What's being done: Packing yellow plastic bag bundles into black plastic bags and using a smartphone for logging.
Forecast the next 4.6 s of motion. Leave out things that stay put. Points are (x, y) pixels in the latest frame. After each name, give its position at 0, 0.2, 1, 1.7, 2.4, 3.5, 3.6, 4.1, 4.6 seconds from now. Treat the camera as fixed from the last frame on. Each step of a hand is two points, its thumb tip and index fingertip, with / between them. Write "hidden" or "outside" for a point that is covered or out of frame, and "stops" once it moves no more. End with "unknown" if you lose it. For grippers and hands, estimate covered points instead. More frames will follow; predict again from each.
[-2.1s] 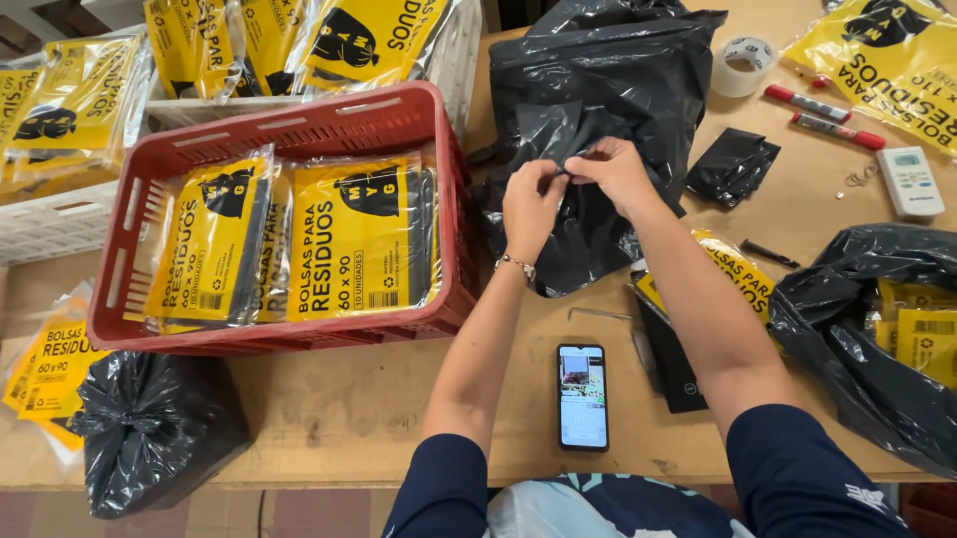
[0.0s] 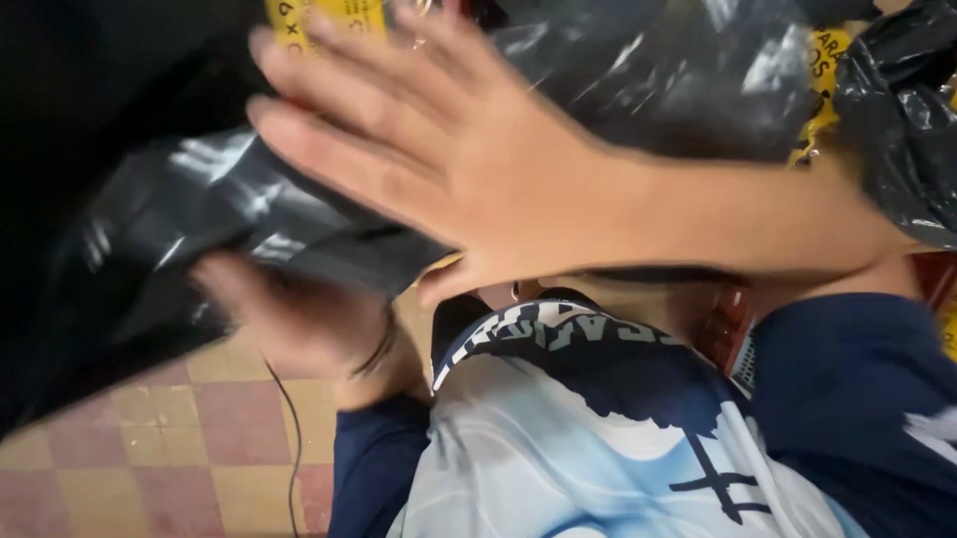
black plastic bag: (254, 209) (243, 332) (323, 264) (204, 320) (200, 282) (232, 180) (290, 218) (335, 227) (236, 149)
left hand: (235, 232)/(257, 149) (70, 456)/(33, 402) (231, 348)/(236, 351) (178, 306)/(173, 298) (109, 308)/(113, 309) (313, 317)/(312, 264) (306, 292)/(316, 252) (317, 305)/(315, 288) (291, 203)/(252, 200)
right hand: (356, 289)/(279, 122) (404, 272)/(351, 243) (434, 197)/(450, 184) (203, 297)/(190, 271) (277, 201)/(289, 199) (331, 281)/(360, 272) (348, 295)/(377, 282) (443, 268)/(438, 252) (641, 241)/(639, 223)

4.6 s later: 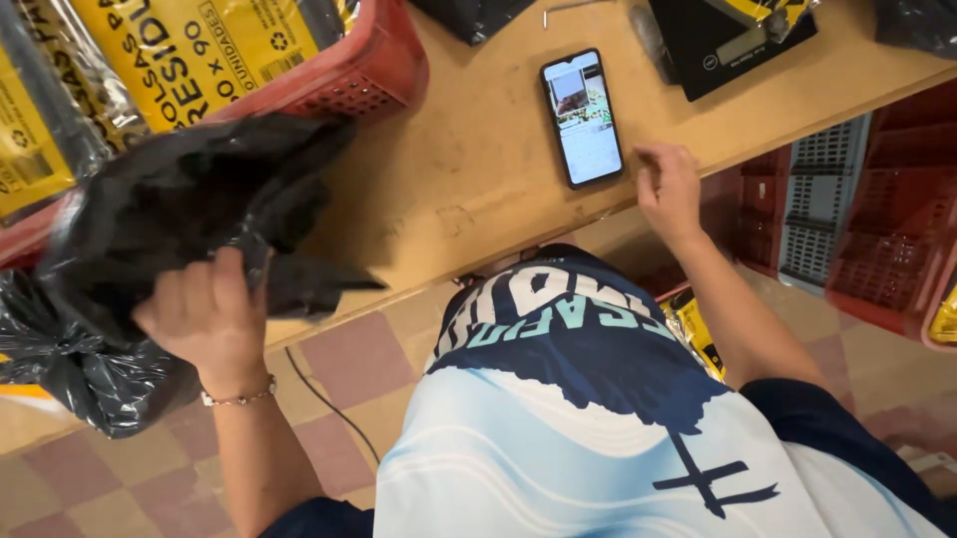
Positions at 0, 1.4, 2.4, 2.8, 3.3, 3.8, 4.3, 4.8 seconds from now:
black plastic bag: (202, 217) (269, 233) stops
left hand: (274, 253)/(236, 262) (327, 271)/(295, 269) (332, 278)/(310, 273) (335, 278)/(315, 273) (350, 272)/(335, 266) (355, 278)/(360, 316) (356, 272)/(363, 312) (361, 263)/(363, 290)
right hand: (646, 169)/(638, 151) (624, 163)/(610, 151) (616, 182)/(609, 162) (594, 201)/(583, 184) (619, 173)/(614, 151) (604, 129)/(585, 113) (621, 124)/(604, 105) (610, 156)/(593, 143)

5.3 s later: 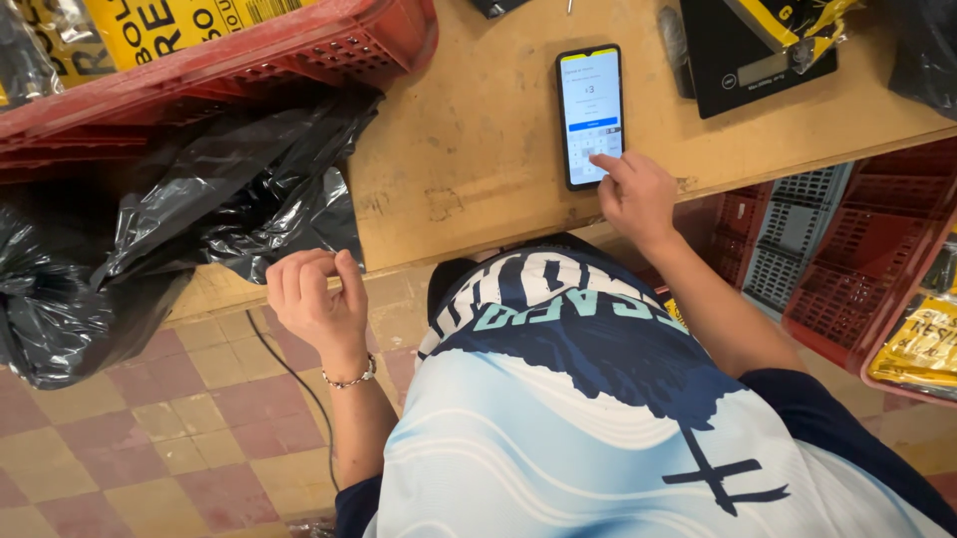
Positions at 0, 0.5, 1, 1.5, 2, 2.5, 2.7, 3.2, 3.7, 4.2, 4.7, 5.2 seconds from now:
black plastic bag: (244, 191) (244, 191) (244, 191) (244, 191) (244, 191) (244, 191) (244, 191) (244, 191) (244, 191) (256, 202) (275, 246) (265, 177)
left hand: (341, 248)/(338, 275) (340, 248)/(335, 275) (336, 250)/(334, 277) (338, 245)/(336, 273) (343, 237)/(341, 266) (345, 236)/(342, 262) (346, 238)/(343, 263) (343, 241)/(342, 269) (339, 245)/(336, 271) (307, 254)/(287, 236) (108, 370)/(125, 354) (52, 351)/(20, 357)
right hand: (608, 174)/(592, 163) (604, 185)/(593, 177) (602, 181)/(590, 172) (634, 145)/(629, 124) (616, 143)/(603, 122) (615, 145)/(607, 120) (615, 146)/(608, 121) (614, 147)/(604, 122) (619, 142)/(620, 124) (336, 282)/(294, 242) (326, 151)/(286, 126) (418, 91)/(404, 12)

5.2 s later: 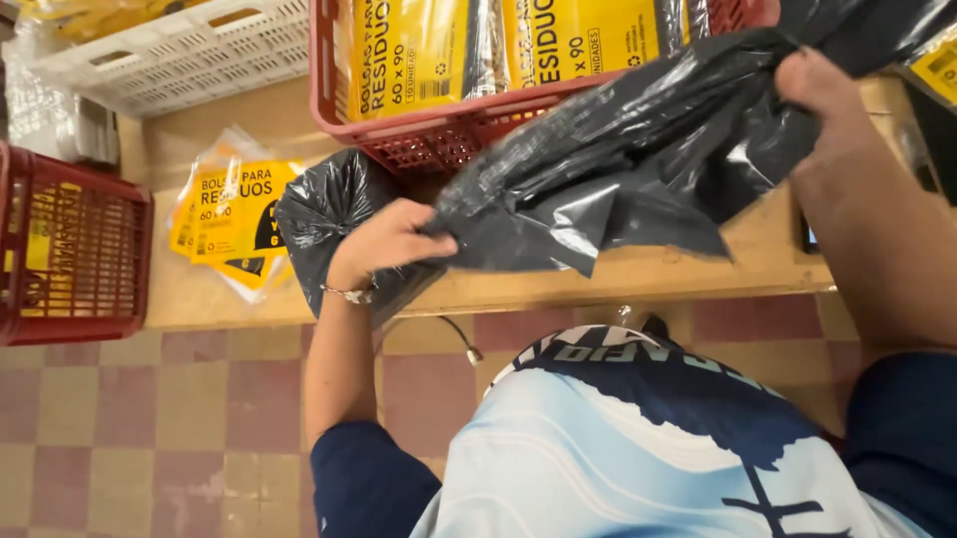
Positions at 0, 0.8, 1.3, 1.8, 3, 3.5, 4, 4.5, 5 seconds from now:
black plastic bag: (621, 164) (619, 243) (579, 239) (591, 230) (588, 232) (587, 228) (572, 236) (574, 225) (593, 212)
left hand: (443, 248)/(425, 245) (400, 206)/(438, 231) (529, 258)/(533, 258) (546, 241)/(532, 236) (526, 262)/(525, 245) (533, 262)/(534, 257) (514, 266)/(501, 245) (517, 245)/(512, 218) (630, 244)/(638, 231)
right hand: (789, 100)/(771, 66) (762, 189)/(761, 194) (629, 240)/(639, 240) (645, 244)/(647, 243) (625, 205)/(633, 170) (626, 252)/(633, 240) (601, 255)/(605, 236) (777, 295)/(791, 287) (820, 284)/(840, 256)

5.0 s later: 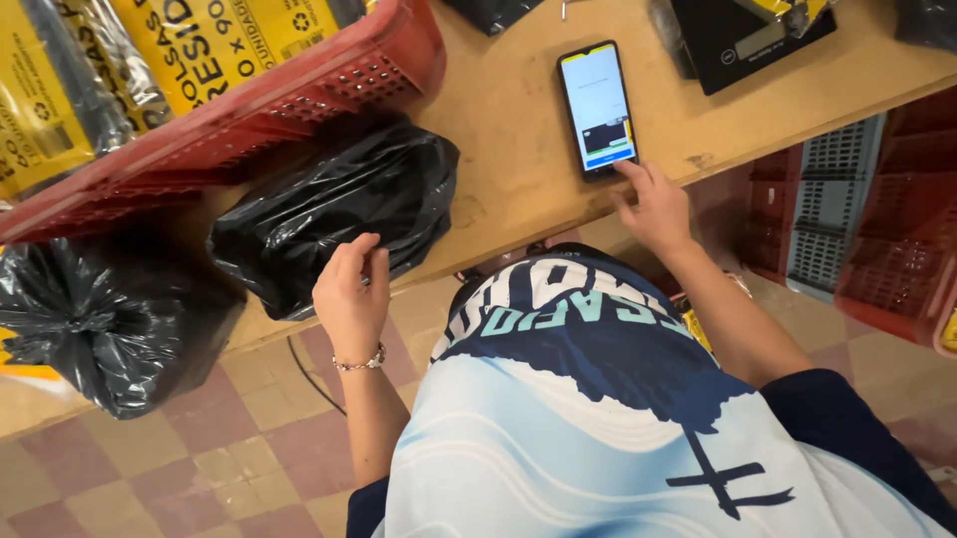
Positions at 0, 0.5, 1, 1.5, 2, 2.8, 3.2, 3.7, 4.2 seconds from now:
stack of yellow bag packs: (239, 45) (239, 45) (239, 45) (239, 45) (239, 45) (239, 45) (239, 45) (239, 45) outside
left hand: (378, 252)/(376, 240) (411, 245)/(413, 239) (410, 245)/(412, 242) (405, 246)/(407, 243) (405, 247)/(403, 244) (402, 246)/(401, 245) (398, 261)/(393, 256) (154, 216)/(146, 223) (184, 325)/(186, 318)
right hand: (608, 197)/(617, 166) (606, 193)/(614, 159) (612, 190)/(619, 156) (613, 189)/(618, 157) (614, 188)/(618, 156) (618, 185)/(630, 162) (620, 169)/(637, 149) (347, 63)/(334, 45) outside

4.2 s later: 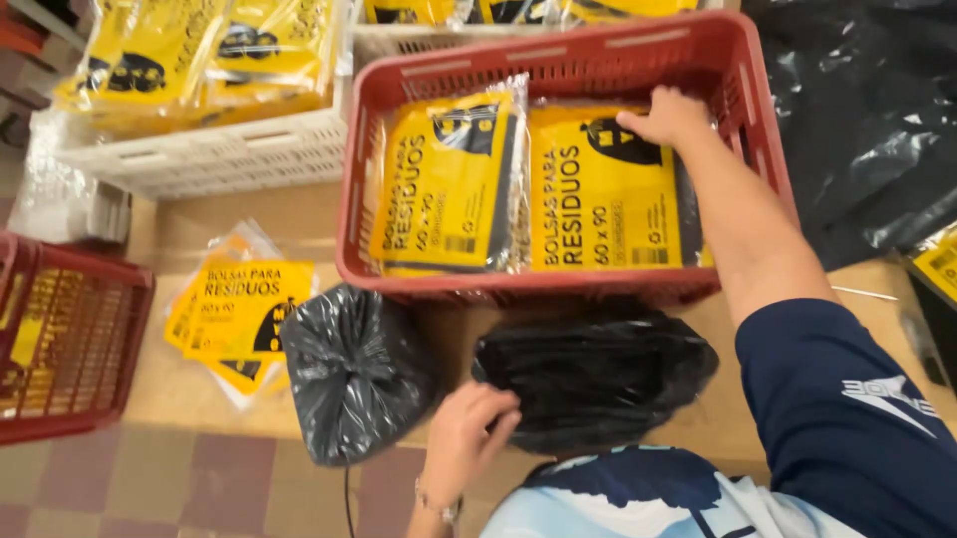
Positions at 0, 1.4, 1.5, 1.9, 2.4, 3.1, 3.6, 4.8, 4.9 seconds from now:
stack of yellow bag packs: (613, 191) (588, 113) (559, 156) (635, 344) (636, 379) (635, 382) (644, 385) (662, 375) (666, 377)
left hand: (519, 411)/(515, 405) (568, 233)/(556, 202) (537, 231)/(515, 222) (542, 384)/(529, 361) (596, 381)/(551, 368) (592, 401)/(572, 403) (588, 414)/(574, 413) (602, 406)/(586, 406) (609, 420)/(608, 420)

